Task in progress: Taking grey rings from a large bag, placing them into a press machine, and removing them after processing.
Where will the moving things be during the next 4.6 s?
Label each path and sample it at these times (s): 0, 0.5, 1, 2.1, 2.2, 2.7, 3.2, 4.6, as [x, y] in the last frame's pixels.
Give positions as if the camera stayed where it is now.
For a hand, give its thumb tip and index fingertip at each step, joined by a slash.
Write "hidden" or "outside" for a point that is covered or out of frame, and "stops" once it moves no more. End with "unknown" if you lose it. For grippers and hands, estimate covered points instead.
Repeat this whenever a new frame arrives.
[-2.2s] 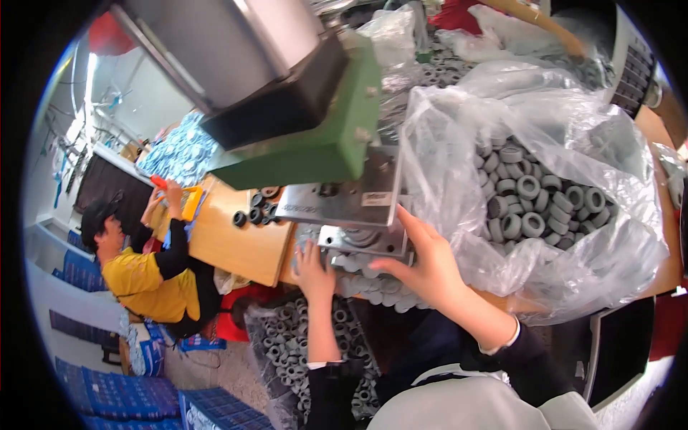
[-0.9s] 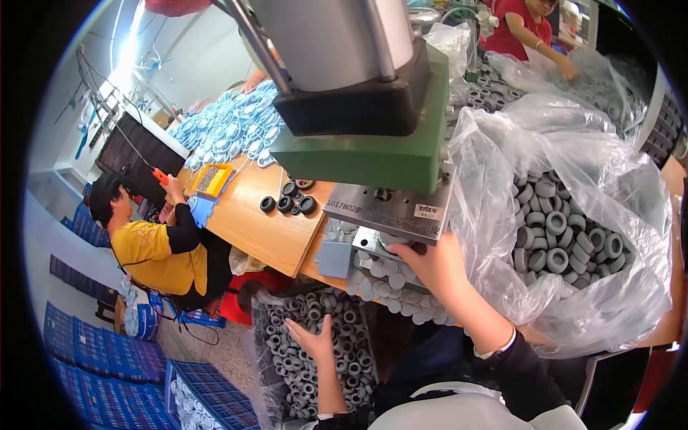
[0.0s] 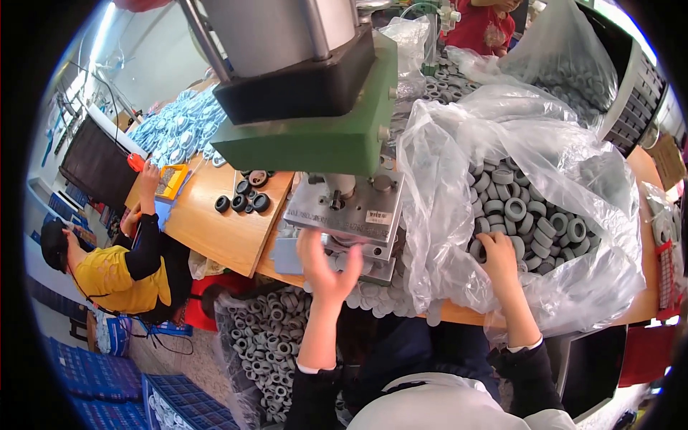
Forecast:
grey ring: [343, 242] [286, 298] hidden hidden hidden hidden hidden hidden
grey ring: [480, 249] [361, 237] [349, 235] hidden hidden hidden hidden hidden
grey ring: hidden hidden hidden [361, 231] [355, 230] [349, 237] [344, 236] [302, 302]
left hand: [343, 242]/[323, 220] [301, 285]/[274, 283] [300, 254]/[290, 241] [272, 322]/[241, 334] [263, 323]/[235, 332] [301, 251]/[292, 237] [301, 250]/[291, 236] [314, 292]/[294, 290]
right hand: [477, 262]/[479, 236] [361, 256]/[375, 220] [466, 248]/[479, 220] [364, 247]/[381, 227] [354, 242]/[370, 225] [339, 241]/[345, 227] [341, 242]/[349, 224] [459, 273]/[475, 256]

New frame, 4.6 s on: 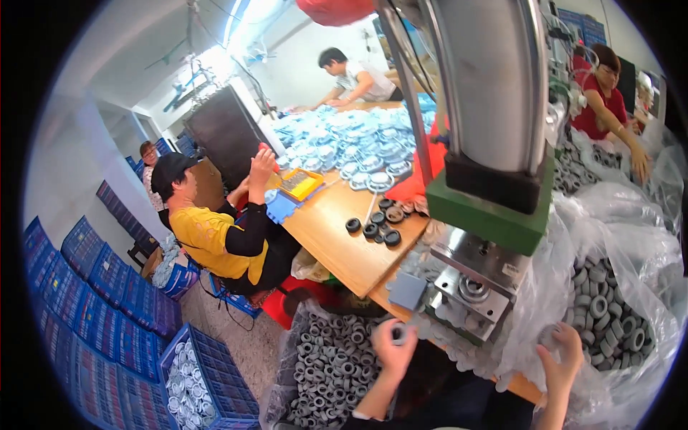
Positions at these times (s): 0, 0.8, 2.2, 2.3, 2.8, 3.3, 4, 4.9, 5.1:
grey ring: [550, 339] [474, 289] [470, 285] [470, 284] [354, 344] hidden hidden hidden hidden
grey ring: hidden hidden [580, 339] [575, 333] [478, 293] [469, 291] stops
grey ring: hidden hidden hidden hidden hidden hidden [576, 326] [570, 354] [559, 348]
left hand: [412, 330]/[396, 322] [426, 293]/[419, 276] [488, 276]/[479, 263] [488, 280]/[478, 265] [368, 338]/[349, 335] [398, 295]/[394, 282] [426, 286]/[420, 270] [417, 287]/[408, 264] [421, 289]/[410, 266]
right hand: [539, 349]/[557, 338] [465, 293]/[482, 280] [568, 352]/[581, 337] [561, 349]/[579, 326] [463, 309]/[486, 283] [499, 317]/[516, 297] [570, 337]/[586, 321] [558, 360]/[581, 340] [550, 360]/[568, 339]

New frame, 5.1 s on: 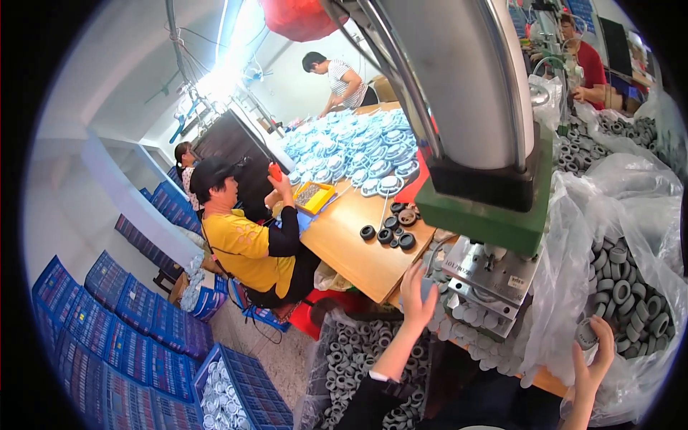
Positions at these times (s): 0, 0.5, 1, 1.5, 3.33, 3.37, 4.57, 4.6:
grey ring: [587, 334] [575, 334] [478, 303] [456, 298] hidden hidden hidden hidden
grey ring: hidden hidden hidden hidden [583, 320] [583, 320] [462, 297] [462, 297]
left hand: [441, 288]/[428, 266] [504, 282]/[490, 261] [379, 339]/[354, 332] [428, 293]/[425, 277] [426, 292]/[422, 277] [429, 293]/[423, 277] [428, 292]/[422, 279] [429, 295]/[426, 285]
right hand: [576, 350]/[594, 327] [560, 349]/[582, 320] [478, 297]/[486, 282] [574, 321]/[584, 305] [585, 326]/[597, 310] [584, 326]/[596, 311] [522, 318]/[539, 291] [547, 316]/[563, 292]

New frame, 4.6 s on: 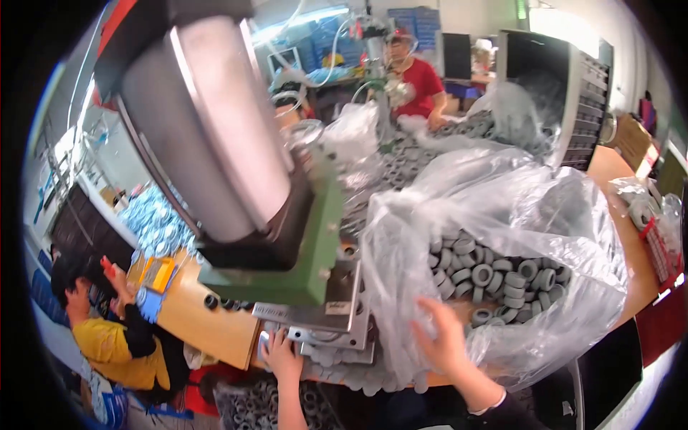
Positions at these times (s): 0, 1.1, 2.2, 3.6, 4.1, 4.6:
grey ring: [325, 335] [320, 321] hidden hidden hidden hidden
grey ring: hidden [461, 323] [332, 325] [338, 316] [274, 405] hidden
grey ring: hidden hidden hidden [490, 311] [362, 329] [337, 325]
left hand: [293, 343]/[286, 335] [341, 307]/[320, 299] [292, 341]/[278, 330] [354, 307]/[323, 297] [282, 397]/[259, 408] [297, 343]/[281, 334]
right hand: [411, 328]/[418, 302] [464, 328]/[464, 314] [330, 333]/[334, 315] [489, 322]/[492, 306] [365, 348]/[372, 314] [332, 341]/[341, 315]

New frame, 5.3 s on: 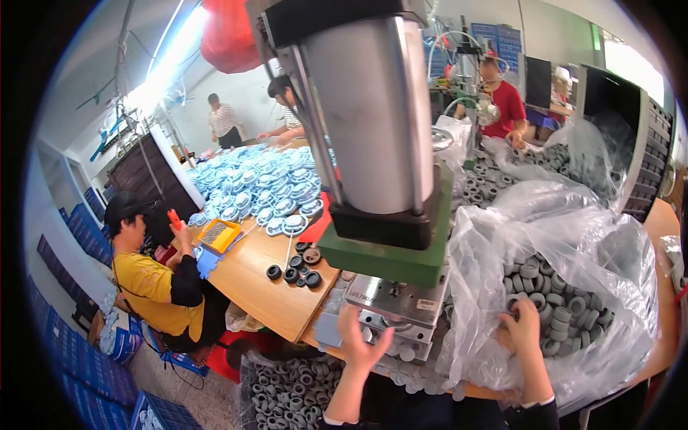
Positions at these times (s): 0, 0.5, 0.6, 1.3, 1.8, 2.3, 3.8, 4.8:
grey ring: [394, 321] [379, 314] [351, 338] hidden hidden hidden hidden hidden
grey ring: [516, 306] [414, 327] [404, 316] hidden hidden [299, 365] hidden hidden
grey ring: hidden hidden hidden [530, 297] [515, 307] [388, 338] [401, 305] [282, 405]
grey ring: hidden hidden hidden hidden hidden hidden [526, 305] [403, 313]
left hand: [386, 325]/[366, 306] [394, 313]/[373, 300] [362, 335]/[338, 325] [336, 320]/[330, 308] [394, 297]/[381, 289] [307, 359]/[280, 355] [347, 342]/[321, 331] [292, 397]/[272, 402]
right hand: [502, 317]/[516, 312] [414, 342]/[428, 313] [399, 335]/[412, 309] [528, 307]/[535, 290] [517, 306]/[512, 294] [391, 333]/[406, 302] [533, 314]/[538, 297] [397, 330]/[408, 304]

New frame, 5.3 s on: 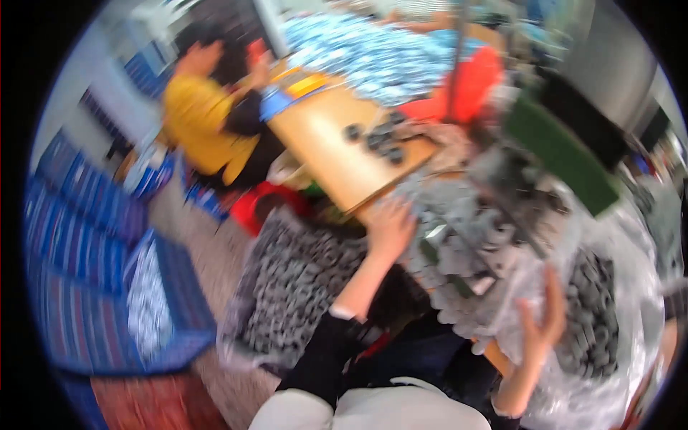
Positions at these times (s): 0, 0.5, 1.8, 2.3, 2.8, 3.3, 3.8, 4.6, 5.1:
grey ring: hidden hidden [593, 306] [485, 246] [445, 233] [361, 265] [296, 286] hidden hidden
grey ring: hidden hidden hidden hidden [550, 314] [552, 316] [557, 328] [471, 234] [454, 234]
left hand: [414, 218]/[410, 202] [444, 221]/[432, 202] [388, 257]/[383, 247] [426, 220]/[425, 202] [411, 210]/[413, 194] [497, 225]/[490, 206] [308, 281]/[282, 273] [422, 216]/[423, 201] [429, 215]/[426, 194]
right hand: [530, 301]/[555, 275] [583, 338]/[602, 325] [588, 311]/[602, 299] [486, 255]/[516, 243] [547, 308]/[568, 298] [551, 325]/[561, 327] [550, 323]/[559, 333] [474, 242]/[500, 223] [533, 317]/[546, 307]

